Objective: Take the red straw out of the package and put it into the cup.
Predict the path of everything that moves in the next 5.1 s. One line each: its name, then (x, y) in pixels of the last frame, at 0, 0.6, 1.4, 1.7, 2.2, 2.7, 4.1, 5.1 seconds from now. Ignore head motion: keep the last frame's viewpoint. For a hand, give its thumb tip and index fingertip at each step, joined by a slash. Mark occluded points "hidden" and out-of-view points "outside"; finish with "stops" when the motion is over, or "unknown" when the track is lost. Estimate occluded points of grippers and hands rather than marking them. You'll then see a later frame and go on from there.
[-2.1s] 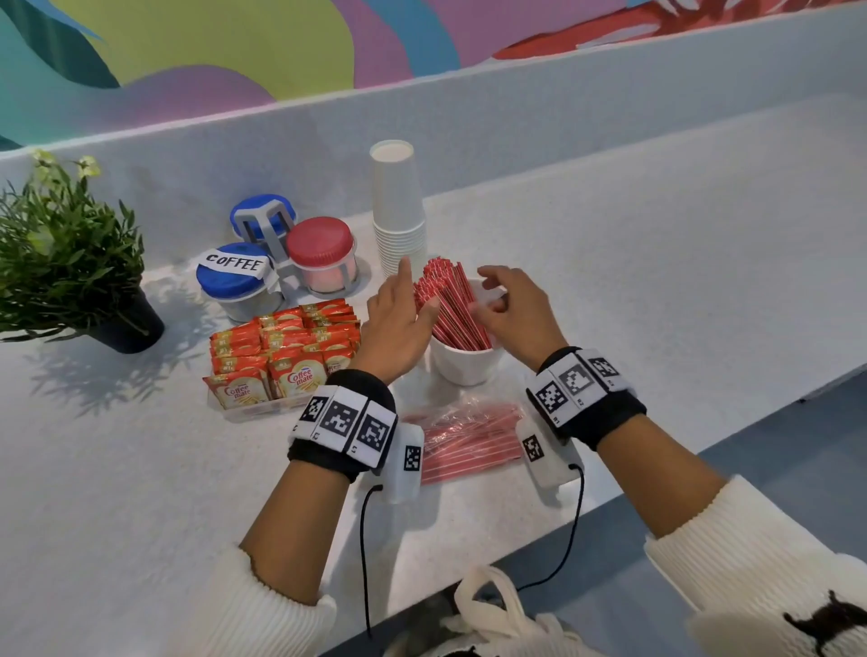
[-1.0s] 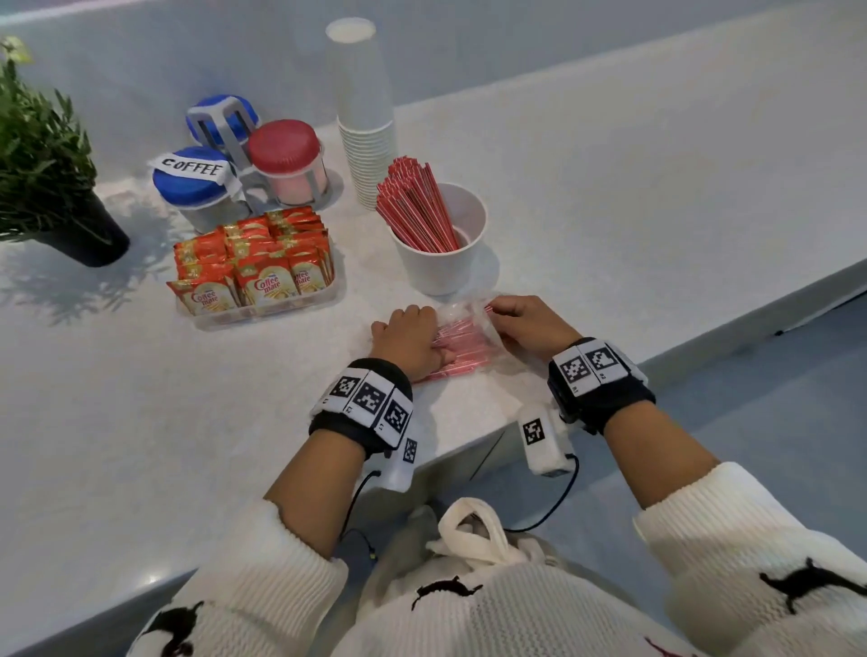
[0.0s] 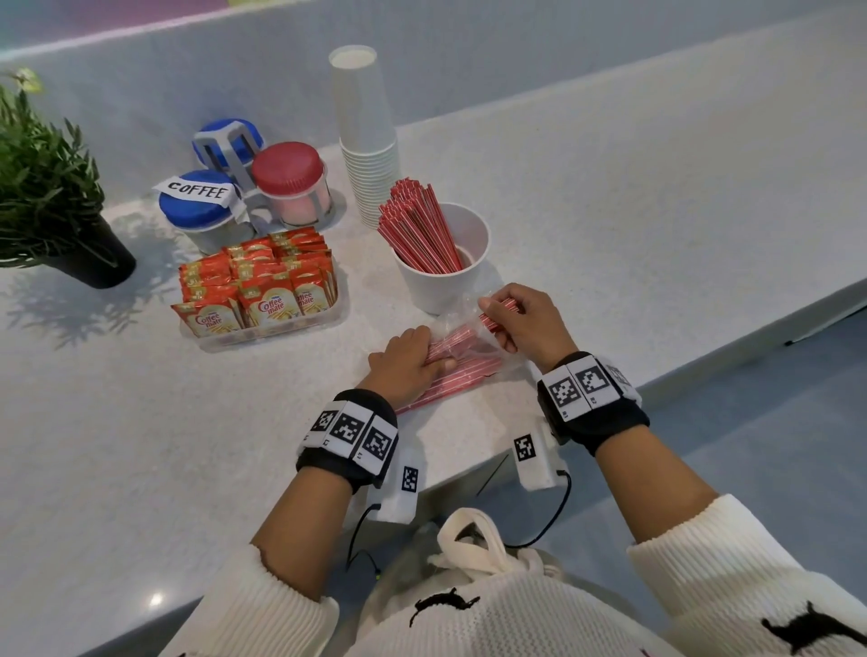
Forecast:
clear plastic straw package: (462, 360) (464, 358) (460, 354) (458, 357) (460, 357) (462, 359) (393, 356) (393, 356)
small bunch of red straws: (477, 332) (487, 314) (493, 281) (505, 287) (527, 270) (530, 266) (566, 255) (587, 262)
single red straw: hidden hidden hidden hidden hidden (505, 334) (526, 329) (492, 334)
left hand: (456, 357)/(434, 352) (496, 343)/(474, 310) (472, 328)/(470, 309) (483, 335)/(473, 317) (477, 338)/(458, 309) (479, 324)/(462, 296) (504, 322)/(502, 320) (487, 319)/(477, 320)
right hand: (479, 298)/(488, 312) (488, 283)/(503, 295) (467, 283)/(472, 277) (482, 279)/(488, 287) (512, 235)/(506, 253) (510, 222)/(520, 252) (555, 217)/(570, 238) (567, 219)/(560, 249)

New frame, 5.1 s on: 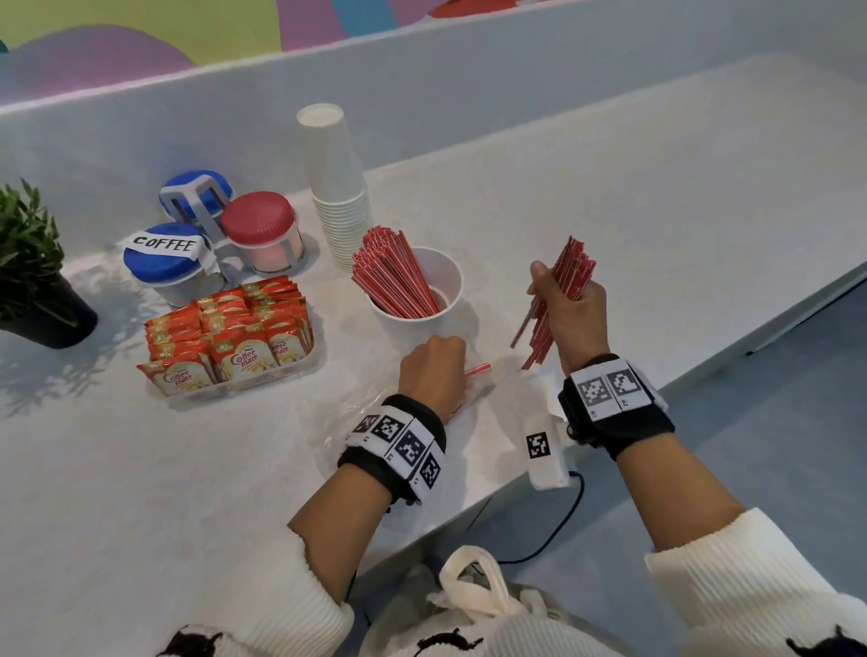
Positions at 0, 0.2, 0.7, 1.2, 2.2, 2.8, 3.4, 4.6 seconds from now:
clear plastic straw package: (373, 417) (373, 417) (373, 417) (373, 417) (373, 417) (373, 417) (373, 417) (432, 411)
large bunch of red straws: (394, 274) (394, 274) (394, 274) (394, 274) (388, 270) (388, 257) (397, 265) (393, 272)
small bunch of red straws: (557, 301) (557, 309) (557, 316) (545, 292) (409, 282) hidden hidden hidden
single red straw: (471, 373) (472, 369) (501, 316) (474, 289) hidden hidden hidden hidden
left hand: (465, 359)/(456, 359) (482, 368)/(458, 357) (501, 317)/(501, 317) (476, 296)/(476, 293) (349, 264)/(341, 244) (353, 248)/(344, 220) (384, 249)/(373, 232) (428, 441)/(404, 395)
right hand: (534, 261)/(530, 290) (530, 278)/(530, 296) (529, 282)/(536, 303) (521, 254)/(521, 292) (388, 292)/(400, 266) (392, 307)/(396, 261) (409, 256)/(393, 211) (446, 374)/(434, 371)

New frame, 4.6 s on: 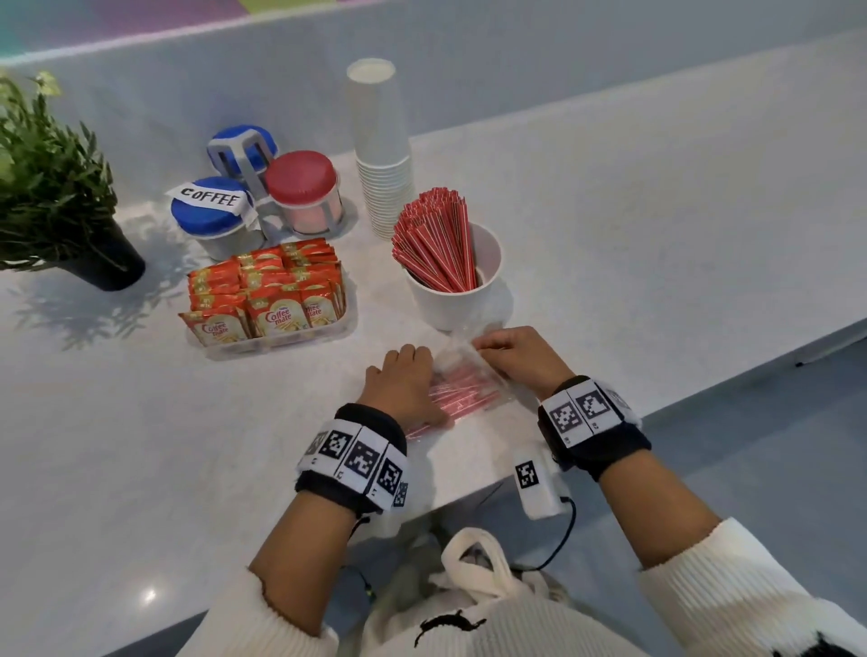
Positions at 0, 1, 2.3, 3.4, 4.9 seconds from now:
clear plastic straw package: (458, 387) (467, 361) (465, 383) (444, 371) (444, 371)
small bunch of red straws: hidden (484, 341) (536, 282) (452, 224) hidden
left hand: (450, 417)/(430, 369) (480, 374)/(477, 342) (457, 389)/(468, 340) (399, 239)/(394, 235) (410, 221)/(418, 213)
right hand: (475, 353)/(463, 349) (487, 317)/(495, 317) (513, 246)/(511, 272) (415, 169)/(431, 205) (439, 218)/(418, 187)

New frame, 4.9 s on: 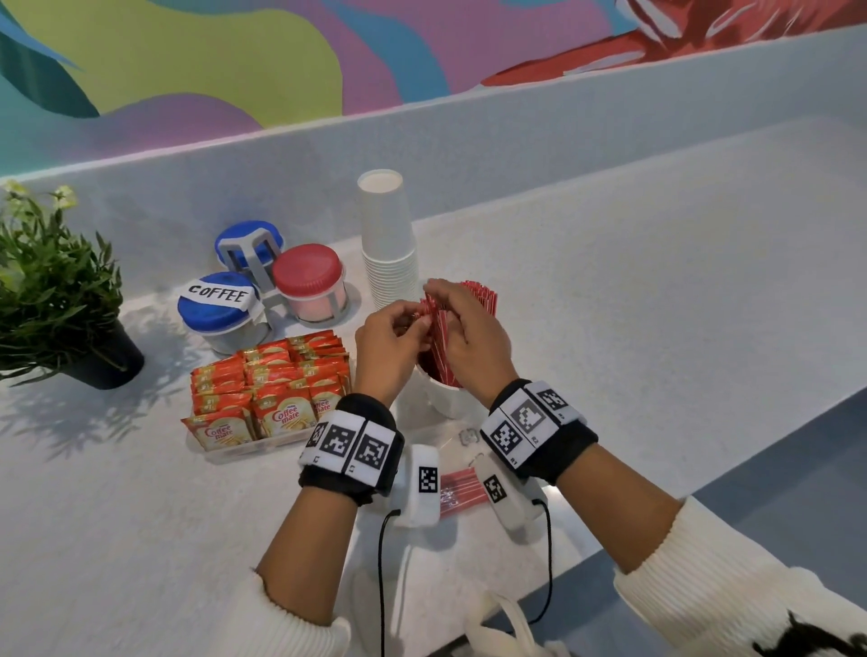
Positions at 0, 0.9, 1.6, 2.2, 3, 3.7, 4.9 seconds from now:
clear plastic straw package: (461, 467) (461, 467) (461, 467) (461, 467) (499, 479) (535, 451) (590, 417)
small bunch of red straws: (458, 490) (458, 490) (458, 490) (458, 490) (487, 496) (520, 454) (676, 311)
left hand: (421, 315)/(428, 306) (430, 314)/(427, 288) (438, 329)/(429, 276) (417, 378)/(408, 362) (469, 492)/(465, 474) (501, 450)/(496, 446) (517, 460)/(533, 423)
right hand: (451, 314)/(429, 285) (437, 360)/(444, 359) (472, 324)/(470, 277) (540, 381)/(531, 377) (518, 458)/(534, 479) (558, 412)/(553, 413) (639, 278)/(638, 300)

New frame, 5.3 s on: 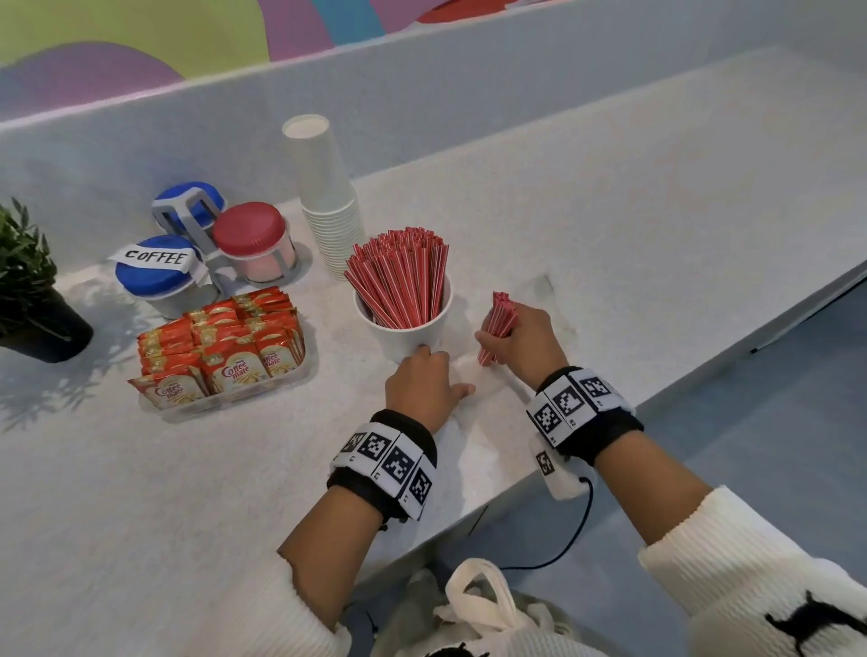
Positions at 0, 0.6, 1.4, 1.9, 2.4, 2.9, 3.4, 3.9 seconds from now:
large bunch of red straws: (400, 278) (400, 278) (394, 261) (400, 257) (387, 277) (388, 276) (392, 275) (377, 277)
small bunch of red straws: (497, 326) (507, 215) hidden hidden hidden hidden hidden hidden
left hand: (472, 376)/(445, 354) (381, 261)/(383, 257) (350, 234)/(365, 239) (347, 224)/(367, 240) (349, 244)/(355, 228) (364, 281)/(359, 231) (372, 278)/(366, 235) (285, 264)/(284, 211)
right hand: (478, 329)/(487, 331) (479, 225)/(482, 233) (369, 310)/(375, 298) (374, 281)/(376, 277) (388, 275)/(409, 226) (377, 297)/(398, 223) (377, 291)/(387, 229) (367, 281)/(380, 222)

